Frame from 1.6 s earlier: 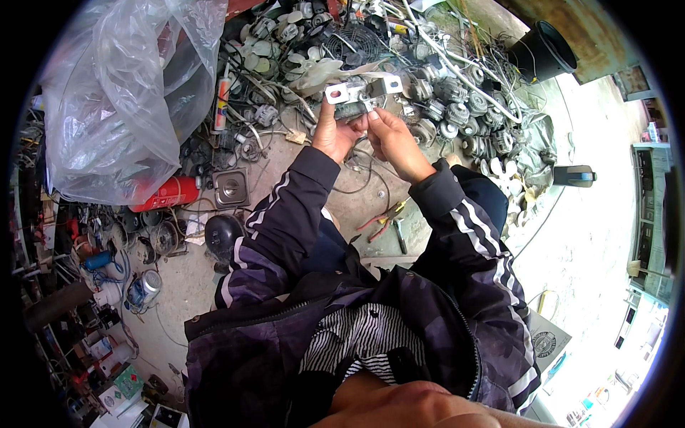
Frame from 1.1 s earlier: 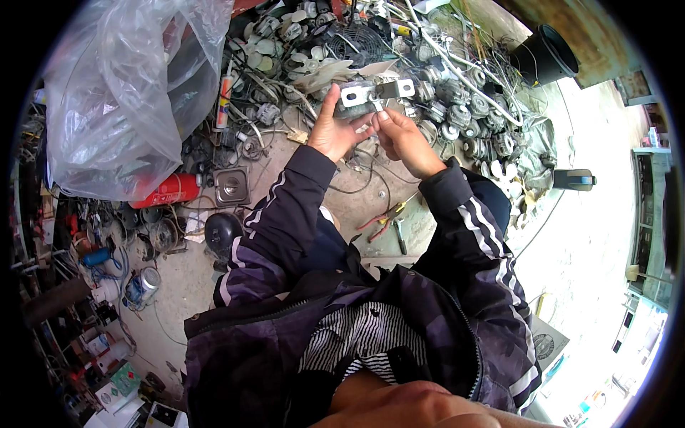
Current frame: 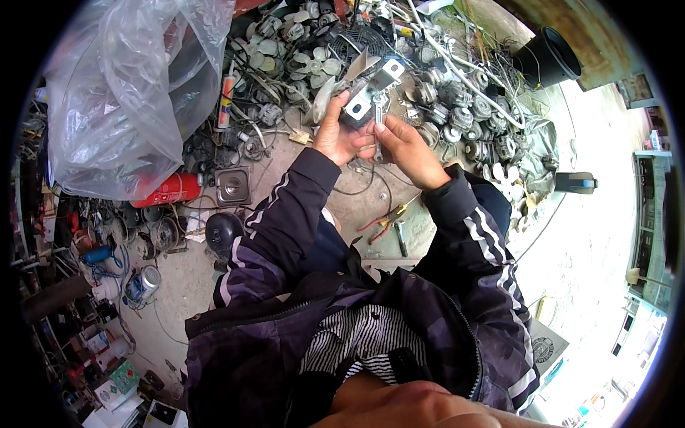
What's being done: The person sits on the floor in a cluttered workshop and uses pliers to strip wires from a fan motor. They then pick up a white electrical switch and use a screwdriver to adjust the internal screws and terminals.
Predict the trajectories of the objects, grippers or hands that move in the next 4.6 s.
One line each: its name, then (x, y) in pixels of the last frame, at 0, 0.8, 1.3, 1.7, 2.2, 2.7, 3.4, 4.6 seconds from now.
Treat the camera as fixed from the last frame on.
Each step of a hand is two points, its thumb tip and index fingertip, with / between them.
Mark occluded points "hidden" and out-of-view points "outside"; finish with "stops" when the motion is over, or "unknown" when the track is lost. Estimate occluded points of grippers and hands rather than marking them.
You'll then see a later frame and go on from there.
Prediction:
fan motor with blades and metal bracket: (365, 96) (373, 96) (373, 94) (370, 94) (371, 100) (367, 102) (368, 103) (372, 113)
small silver wrench: (379, 123) (374, 135) (383, 132) (386, 111) (386, 114) (381, 114) (379, 119) (381, 128)
left hand: (340, 90)/(375, 103) (353, 98)/(368, 110) (354, 96)/(373, 113) (344, 94)/(371, 100) (347, 94)/(370, 102) (350, 95)/(363, 101) (349, 94)/(364, 104) (359, 101)/(370, 110)
right hand: (378, 126)/(363, 129) (378, 121)/(362, 126) (384, 118)/(367, 128) (389, 114)/(372, 124) (386, 117)/(372, 128) (383, 117)/(372, 127) (379, 119)/(372, 133) (379, 127)/(368, 141)

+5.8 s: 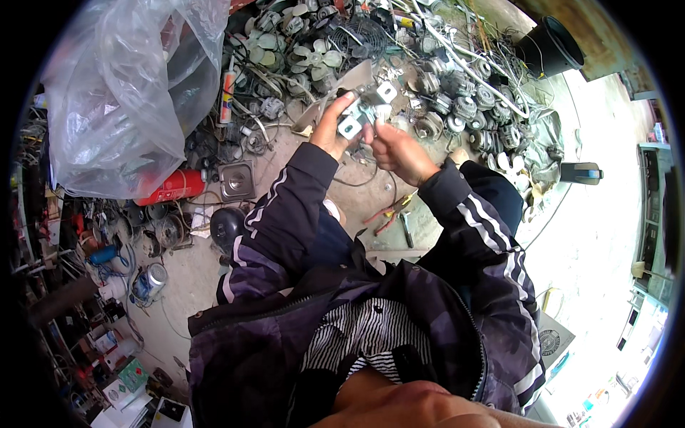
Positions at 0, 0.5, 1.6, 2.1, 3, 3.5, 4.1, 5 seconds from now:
fan motor with blades and metal bracket: (362, 108) (366, 106) (363, 103) (367, 108) (366, 110) (368, 112) (348, 100) (371, 103)
left hand: (346, 94)/(358, 97) (349, 94)/(359, 101) (345, 88)/(371, 107) (352, 94)/(371, 110) (353, 94)/(359, 98) (355, 99)/(359, 96) (336, 88)/(345, 93) (352, 90)/(365, 100)
right hand: (378, 120)/(371, 140) (374, 126)/(371, 139) (367, 125)/(356, 133) (365, 127)/(354, 128) (371, 124)/(367, 139) (372, 128)/(371, 142) (385, 130)/(376, 143) (371, 119)/(362, 120)

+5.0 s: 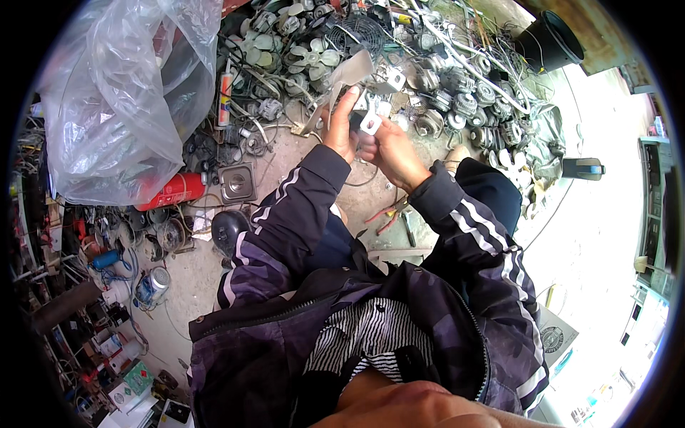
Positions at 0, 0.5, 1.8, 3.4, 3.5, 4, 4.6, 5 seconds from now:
small silver wrench: (377, 116) (376, 112) (383, 124) (383, 125) (374, 130) (384, 124) (394, 124) (396, 126)
left hand: (350, 90)/(364, 100) (353, 95)/(346, 92) (360, 96)/(371, 103) (350, 96)/(360, 100) (351, 94)/(365, 99) (358, 94)/(374, 103) (360, 94)/(372, 107) (365, 96)/(377, 109)
right hand: (369, 119)/(360, 120) (375, 115)/(369, 131) (382, 128)/(377, 139) (385, 132)/(383, 144) (380, 135)/(376, 148) (385, 131)/(381, 138) (381, 120)/(379, 111) (386, 126)/(385, 116)

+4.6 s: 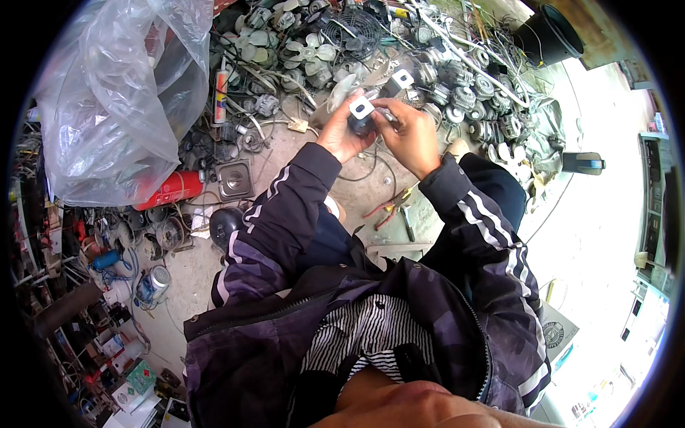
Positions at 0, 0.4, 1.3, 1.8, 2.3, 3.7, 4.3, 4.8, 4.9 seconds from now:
fan motor with blades and metal bracket: (370, 100) (372, 103) (375, 106) (373, 106) (375, 108) (355, 97) (362, 101) (364, 105) (355, 99)
small silver wrench: (390, 118) (392, 121) (387, 130) (389, 131) (389, 137) (370, 119) (371, 120) (380, 121) (377, 119)
left hand: (355, 89)/(368, 101) (360, 91)/(373, 103) (360, 87)/(374, 97) (360, 86)/(375, 95) (360, 93)/(359, 88) (334, 78)/(366, 87) (346, 86)/(371, 94) (353, 89)/(371, 99) (345, 85)/(365, 94)
right hand: (376, 115)/(374, 105) (381, 120)/(380, 110) (383, 127)/(379, 113) (382, 125)/(380, 114) (383, 128)/(380, 114) (380, 124)/(370, 137) (377, 126)/(369, 140) (391, 126)/(384, 141) (387, 127)/(377, 140)

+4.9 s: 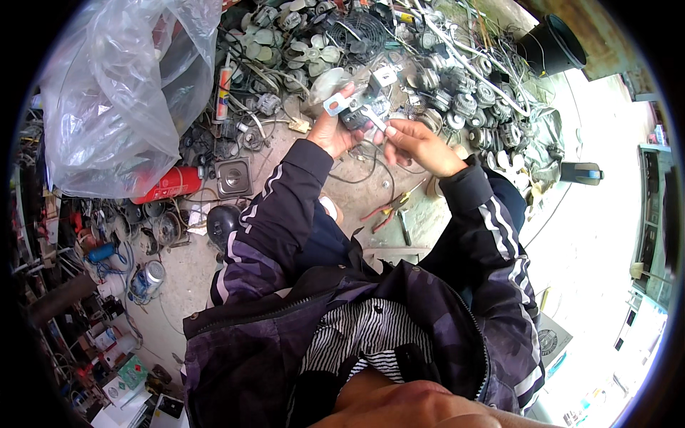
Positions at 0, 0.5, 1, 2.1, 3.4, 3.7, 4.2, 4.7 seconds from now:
fan motor with blades and metal bracket: (358, 102) (367, 105) (377, 118) (378, 118) (375, 115) (364, 104) (373, 116) (367, 104)
left hand: (348, 87)/(368, 97) (350, 86)/(371, 99) (366, 94)/(382, 106) (366, 93)/(382, 106) (362, 92)/(383, 107) (347, 86)/(371, 98) (363, 96)/(374, 108) (346, 87)/(370, 98)
right hand: (388, 130)/(378, 143) (372, 137)/(361, 146) (393, 133)/(390, 146) (392, 134)/(391, 142) (394, 126)/(389, 141) (379, 128)/(369, 142) (385, 130)/(381, 141) (381, 123)/(374, 145)

